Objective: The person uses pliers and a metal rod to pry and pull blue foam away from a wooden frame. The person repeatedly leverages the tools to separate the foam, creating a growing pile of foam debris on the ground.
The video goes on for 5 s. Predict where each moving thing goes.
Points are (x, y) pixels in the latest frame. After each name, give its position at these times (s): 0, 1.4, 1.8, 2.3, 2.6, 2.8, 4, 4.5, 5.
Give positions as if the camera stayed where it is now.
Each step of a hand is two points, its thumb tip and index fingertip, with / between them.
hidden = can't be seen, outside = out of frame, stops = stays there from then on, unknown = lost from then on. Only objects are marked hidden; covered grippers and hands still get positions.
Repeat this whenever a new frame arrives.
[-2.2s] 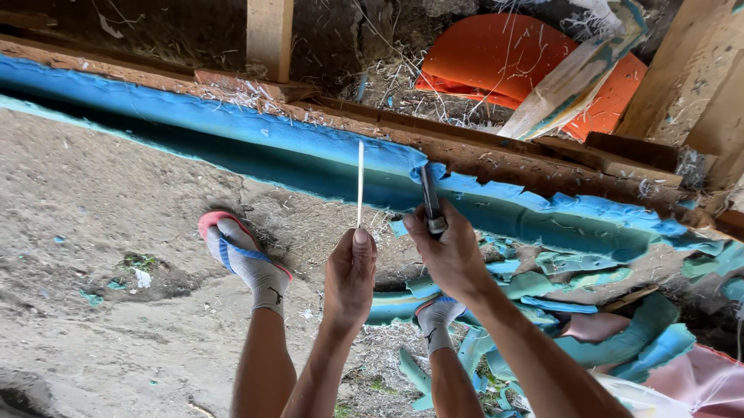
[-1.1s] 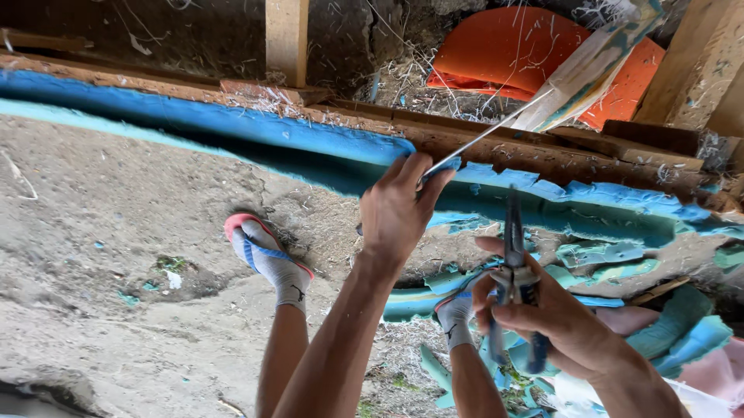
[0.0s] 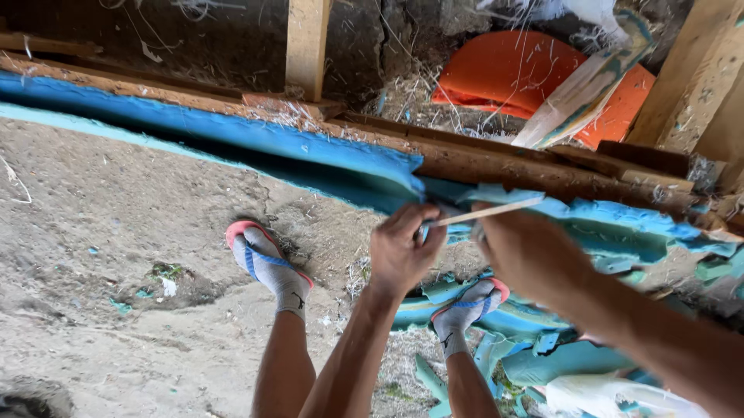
long metal rod with black handle: (463, 217) (402, 241) (396, 243) (404, 195) (404, 213) (382, 254) (334, 248) (340, 246) (348, 241)
long-nose pliers: (477, 230) (448, 310) (452, 304) (491, 307) (492, 266) (483, 208) (424, 231) (465, 190) (427, 209)
long blue foam strip: (372, 166) (370, 167) (371, 166) (369, 169) (369, 163) (364, 166) (351, 161) stops
left hand: (441, 214)/(436, 213) (395, 264)/(419, 271) (389, 265)/(414, 271) (405, 212)/(419, 228) (395, 242)/(409, 255) (374, 282)/(390, 295) (335, 276)/(355, 288) (335, 274)/(360, 286) (341, 271)/(366, 283)
right hand: (476, 238)/(481, 214) (455, 331)/(456, 306) (459, 328)/(461, 304) (482, 323)/(489, 301) (476, 289)/(473, 271) (487, 240)/(491, 231) (422, 256)/(434, 247) (462, 221)/(465, 207) (405, 222)/(422, 232)

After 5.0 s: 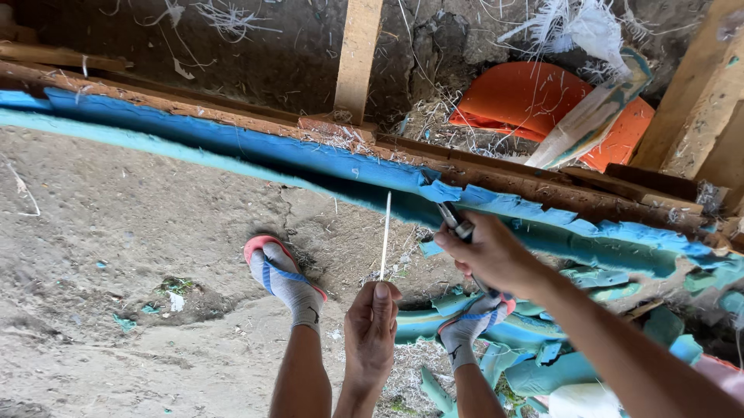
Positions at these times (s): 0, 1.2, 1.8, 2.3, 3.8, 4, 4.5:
long metal rod with black handle: (384, 258) (394, 248) (418, 254) (423, 253) (383, 268) (384, 264) (390, 263)
long-nose pliers: (459, 228) (452, 240) (487, 272) (503, 290) (436, 254) (453, 253) (459, 250)
left hand: (379, 287)/(401, 298) (395, 270)/(410, 279) (411, 275)/(428, 293) (418, 272)/(434, 292) (384, 291)/(406, 306) (384, 287)/(405, 305) (388, 286)/(410, 304)
right hand: (439, 240)/(453, 249) (434, 249)/(437, 251) (468, 284)/(472, 276) (479, 299)/(480, 292) (415, 261)/(408, 245) (443, 264)/(422, 236) (467, 263)/(437, 241)

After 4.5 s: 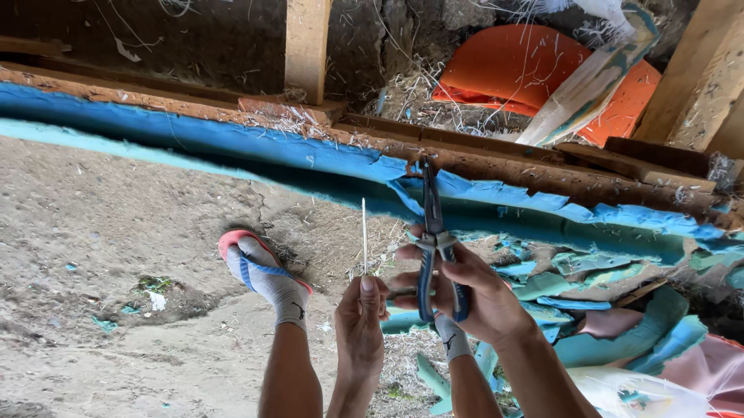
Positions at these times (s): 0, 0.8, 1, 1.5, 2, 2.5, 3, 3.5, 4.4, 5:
long metal rod with black handle: (365, 255) (374, 255) (377, 256) (370, 254) (356, 248) (329, 240) (319, 236) (305, 225) (307, 233) (329, 231)
long-nose pliers: (436, 239) (438, 239) (442, 229) (428, 229) (439, 212) (410, 214) (424, 186) (401, 209) (432, 212) (427, 213)
long blue foam strip: (358, 170) (358, 170) (360, 172) (359, 172) (356, 170) (348, 171) (352, 167) (330, 167) (350, 165) (359, 173)
left hand: (363, 280)/(389, 298) (370, 282)/(395, 300) (373, 282)/(397, 300) (367, 281)/(393, 297) (356, 275)/(385, 289) (339, 267)/(368, 276) (331, 260)/(361, 268) (317, 250)/(350, 254) (314, 258)/(350, 267) (336, 258)/(367, 269)
right hand: (443, 255)/(413, 230) (431, 268)/(425, 249) (429, 246)/(435, 233) (413, 250)/(414, 237) (444, 240)/(456, 224) (415, 235)/(427, 224) (432, 217)/(442, 206) (410, 222)/(417, 206) (406, 219)/(408, 225) (408, 236)/(417, 232)

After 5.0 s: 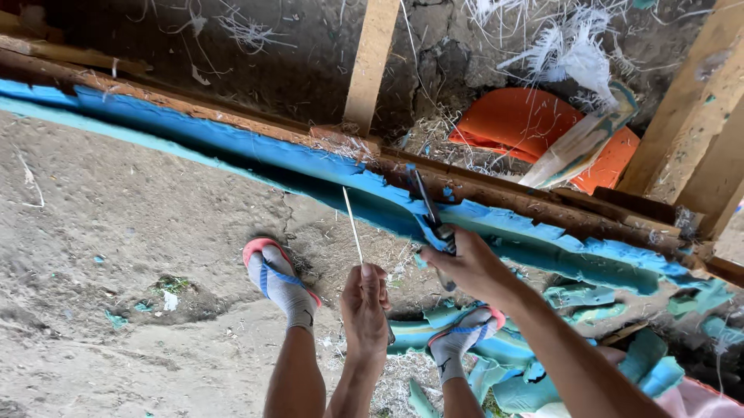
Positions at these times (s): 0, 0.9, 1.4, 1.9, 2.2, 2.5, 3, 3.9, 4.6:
long metal rod with black handle: (357, 245) (393, 255) (405, 253) (397, 234) (392, 224) (400, 233) (396, 213) (340, 286) (348, 241)
long-nose pliers: (442, 237) (436, 248) (457, 246) (452, 259) (447, 254) (453, 242) (450, 252) (432, 230) (408, 307)
left hand: (363, 268)/(387, 282) (388, 279)/(412, 288) (402, 273)/(418, 295) (393, 248)/(405, 269) (386, 232)/(389, 257) (396, 251)/(404, 281) (393, 217)/(397, 245) (353, 319)/(367, 308) (329, 277)/(343, 271)
right hand: (424, 255)/(432, 254) (423, 254)/(432, 247) (440, 257)/(447, 266) (434, 270)/(437, 279) (429, 276)/(431, 276) (433, 257)/(432, 261) (434, 268)/(437, 273) (429, 243)/(446, 213) (393, 311)/(399, 307)

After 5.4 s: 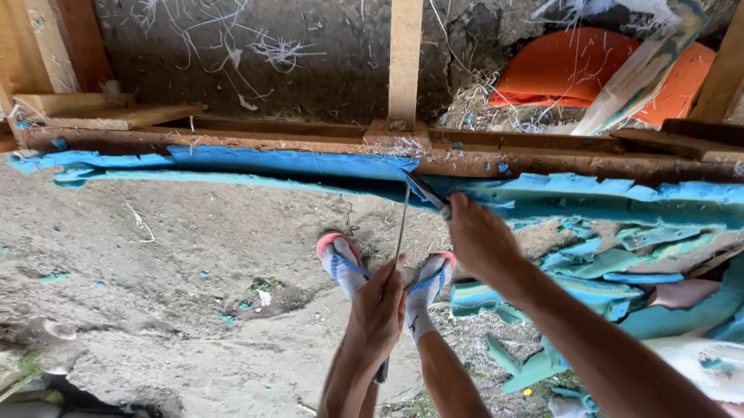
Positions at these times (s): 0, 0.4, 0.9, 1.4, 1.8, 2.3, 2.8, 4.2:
long metal rod with black handle: (400, 240) (406, 229) (410, 228) (412, 212) (407, 204) (350, 300) (389, 246) (387, 232)
long-nose pliers: (444, 208) (432, 220) (492, 236) (489, 244) (468, 227) (440, 215) (431, 225) (439, 232)
left hand: (397, 272)/(409, 258) (405, 254)/(421, 249) (408, 253)/(424, 250) (411, 227)/(428, 232) (405, 208)/(414, 222) (353, 313)/(365, 330) (382, 268)/(392, 289) (387, 253)/(395, 278)
right hand: (451, 222)/(457, 204) (432, 242)/(440, 218) (483, 255)/(494, 241) (480, 260)/(490, 241) (461, 247)/(466, 230) (445, 237)/(454, 208) (416, 231)/(422, 223) (426, 239)/(439, 222)

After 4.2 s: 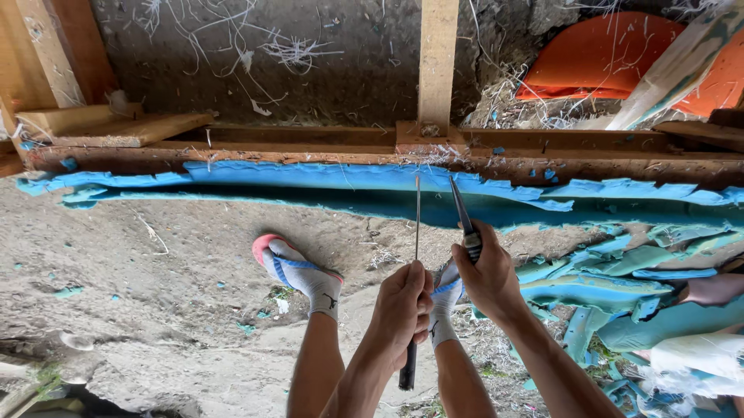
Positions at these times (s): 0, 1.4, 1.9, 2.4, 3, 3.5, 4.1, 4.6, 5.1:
long metal rod with black handle: (417, 242) (413, 233) (427, 225) (425, 209) (427, 221) (424, 205) (385, 289) (397, 238) (398, 228)
long-nose pliers: (470, 237) (493, 258) (499, 261) (488, 259) (491, 258) (487, 235) (465, 207) (457, 252) (500, 270)
left hand: (417, 263)/(428, 291) (410, 250)/(412, 282) (426, 238)/(433, 270) (427, 208)/(433, 237) (427, 236)/(432, 273) (423, 200)/(432, 227) (382, 310)/(391, 336) (392, 261)/(399, 289) (395, 249)/(403, 283)
right hand: (456, 246)/(469, 226) (485, 270)/(487, 242) (487, 272)/(489, 248) (479, 275)/(481, 245) (481, 273)/(485, 241) (483, 254)/(486, 222) (489, 232)/(484, 202) (456, 269)/(456, 241) (486, 287)/(491, 259)

